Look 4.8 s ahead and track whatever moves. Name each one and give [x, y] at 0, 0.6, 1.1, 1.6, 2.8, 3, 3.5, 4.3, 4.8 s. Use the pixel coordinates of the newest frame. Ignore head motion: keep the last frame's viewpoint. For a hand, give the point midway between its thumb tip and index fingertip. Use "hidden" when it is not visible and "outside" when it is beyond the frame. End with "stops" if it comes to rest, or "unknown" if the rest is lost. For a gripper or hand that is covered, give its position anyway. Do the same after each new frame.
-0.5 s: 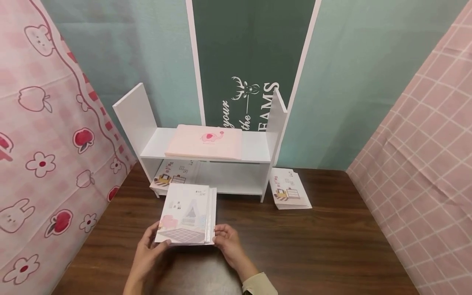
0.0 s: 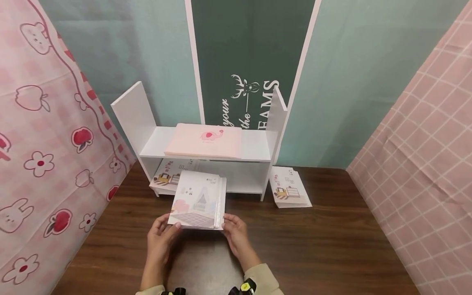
stack of notebooks with pastel pink and blue cover: [198, 200] [207, 187] [208, 182] stops
left hand: [178, 222] [188, 203] [190, 195] [193, 192] [196, 197] [202, 201] [215, 208] [228, 222] [252, 219]
right hand: [225, 224] [232, 208] [232, 201] [234, 194] [236, 201] [239, 203] [246, 210] [251, 225] [272, 222]

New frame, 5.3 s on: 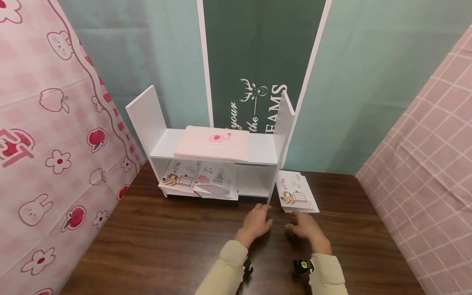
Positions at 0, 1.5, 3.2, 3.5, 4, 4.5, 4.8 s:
stack of notebooks with yellow armchair cover: [297, 192] [295, 191] [295, 195] [298, 199] [300, 204] [299, 211] [300, 216]
left hand: [276, 216] [289, 210] [287, 207] [288, 212] [288, 218] [287, 224] [287, 230]
right hand: [295, 224] [321, 209] [320, 212] [319, 216] [323, 223] [326, 231] [326, 237]

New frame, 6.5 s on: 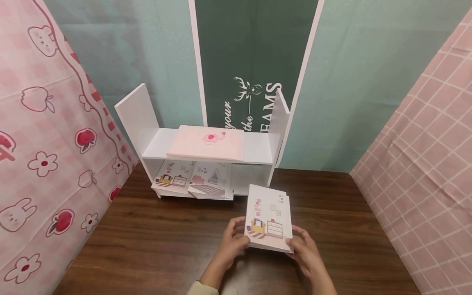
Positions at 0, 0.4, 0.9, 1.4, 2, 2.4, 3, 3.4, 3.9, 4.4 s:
stack of notebooks with yellow armchair cover: [268, 218] [258, 215] [247, 212] [241, 208] [239, 198] [240, 191] [242, 183] [243, 181] stops
left hand: [251, 232] [240, 230] [229, 227] [222, 224] [220, 214] [222, 207] [226, 195] [228, 190] [230, 187] [232, 186]
right hand: [295, 237] [287, 237] [276, 232] [270, 229] [268, 220] [268, 213] [268, 202] [268, 196] stops

